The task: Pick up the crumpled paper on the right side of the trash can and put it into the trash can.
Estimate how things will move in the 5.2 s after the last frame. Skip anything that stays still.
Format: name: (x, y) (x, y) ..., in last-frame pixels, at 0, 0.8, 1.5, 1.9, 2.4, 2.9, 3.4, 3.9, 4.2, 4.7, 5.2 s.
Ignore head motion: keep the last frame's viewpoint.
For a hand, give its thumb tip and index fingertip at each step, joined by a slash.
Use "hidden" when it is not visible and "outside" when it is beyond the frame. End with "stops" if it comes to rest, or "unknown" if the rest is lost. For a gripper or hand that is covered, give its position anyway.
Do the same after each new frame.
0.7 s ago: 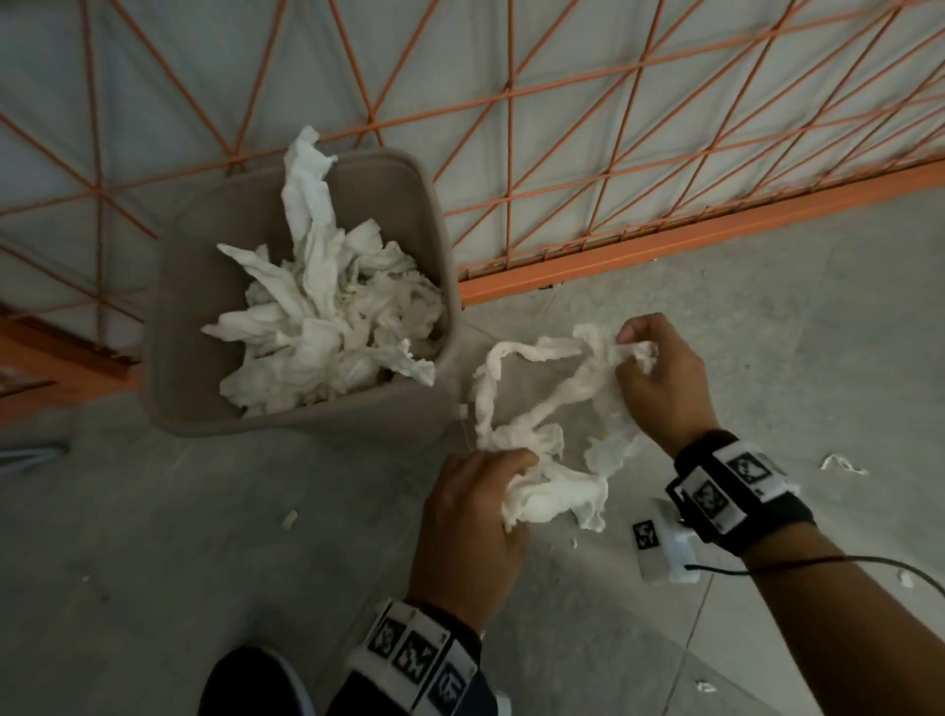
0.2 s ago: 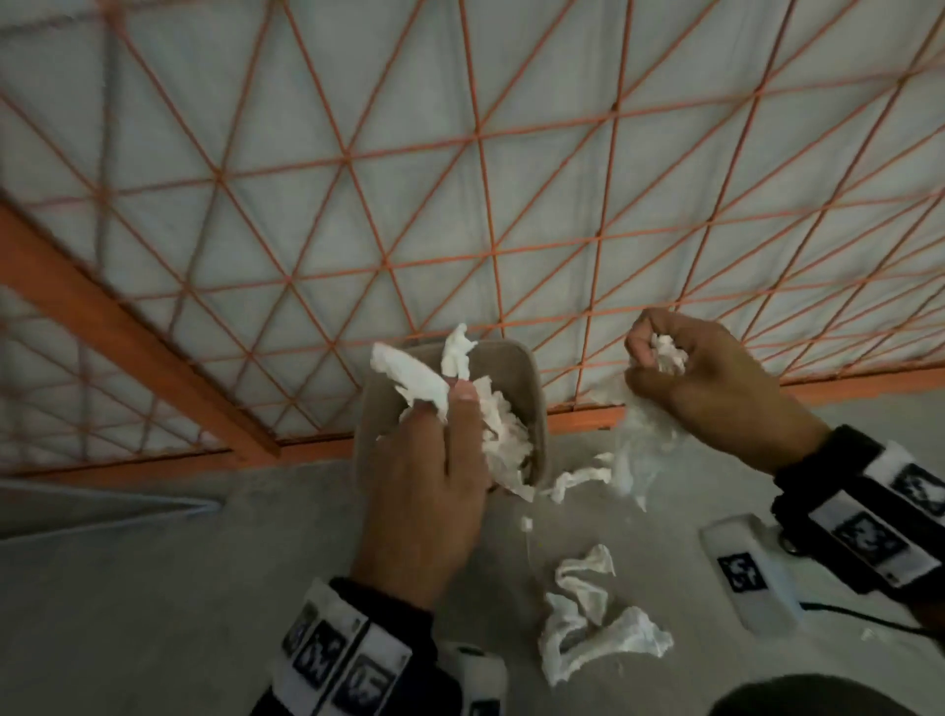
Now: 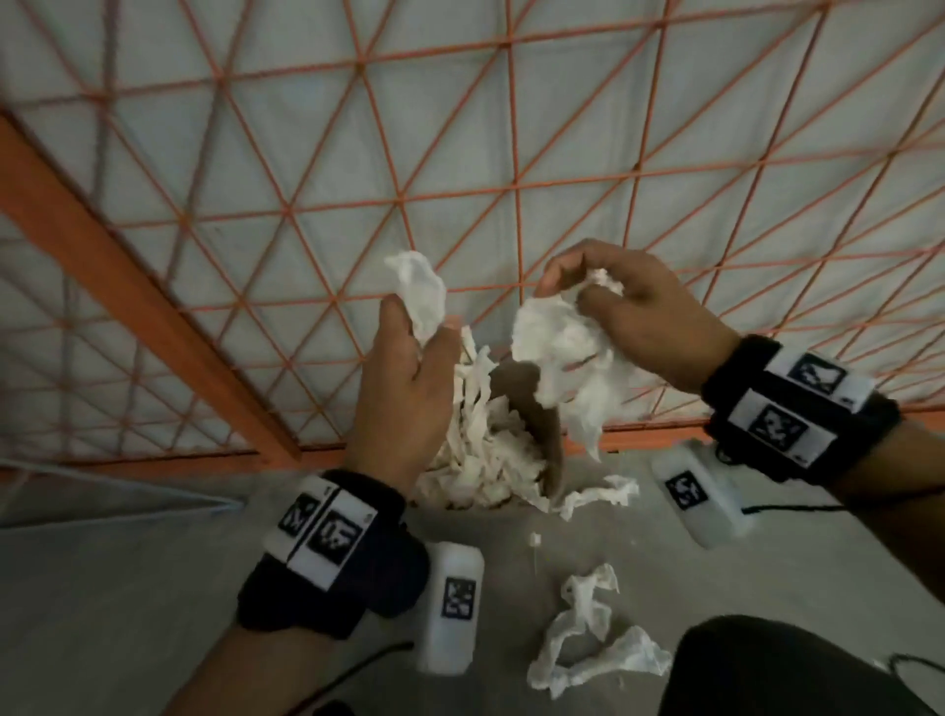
crumpled white paper wad: (418, 292) (511, 485) hidden hidden hidden hidden hidden hidden hidden hidden hidden
thin crumpled white tissue: (573, 359) (497, 419) hidden hidden hidden hidden hidden hidden hidden hidden hidden
long twisted white paper: (591, 638) (591, 638) (591, 638) (584, 633) (569, 653) (652, 652) (653, 692) (644, 708) outside (684, 621) (527, 445)
short twisted white paper strip: (598, 496) (598, 496) (598, 496) (598, 496) (598, 496) (621, 495) (614, 500) (589, 585) (572, 579) (562, 583) (466, 401)
left hand: (448, 312)/(444, 311) (524, 492)/(528, 475) (512, 461)/(517, 472) (551, 663)/(556, 644) (542, 683)/(549, 676) (591, 522)/(603, 496) (617, 538)/(619, 498) (565, 600)/(566, 601) (545, 585)/(546, 582) (542, 613)/(536, 608) (473, 441)/(486, 425)
right hand: (583, 300)/(545, 292) (531, 420)/(495, 410) (678, 569)/(650, 560) (621, 672)/(577, 587) (590, 648)/(572, 633) (672, 676)/(658, 694) (660, 663)/(658, 660) (659, 660)/(641, 658) (634, 656)/(612, 658) (622, 586)/(618, 599) (522, 406)/(507, 401)

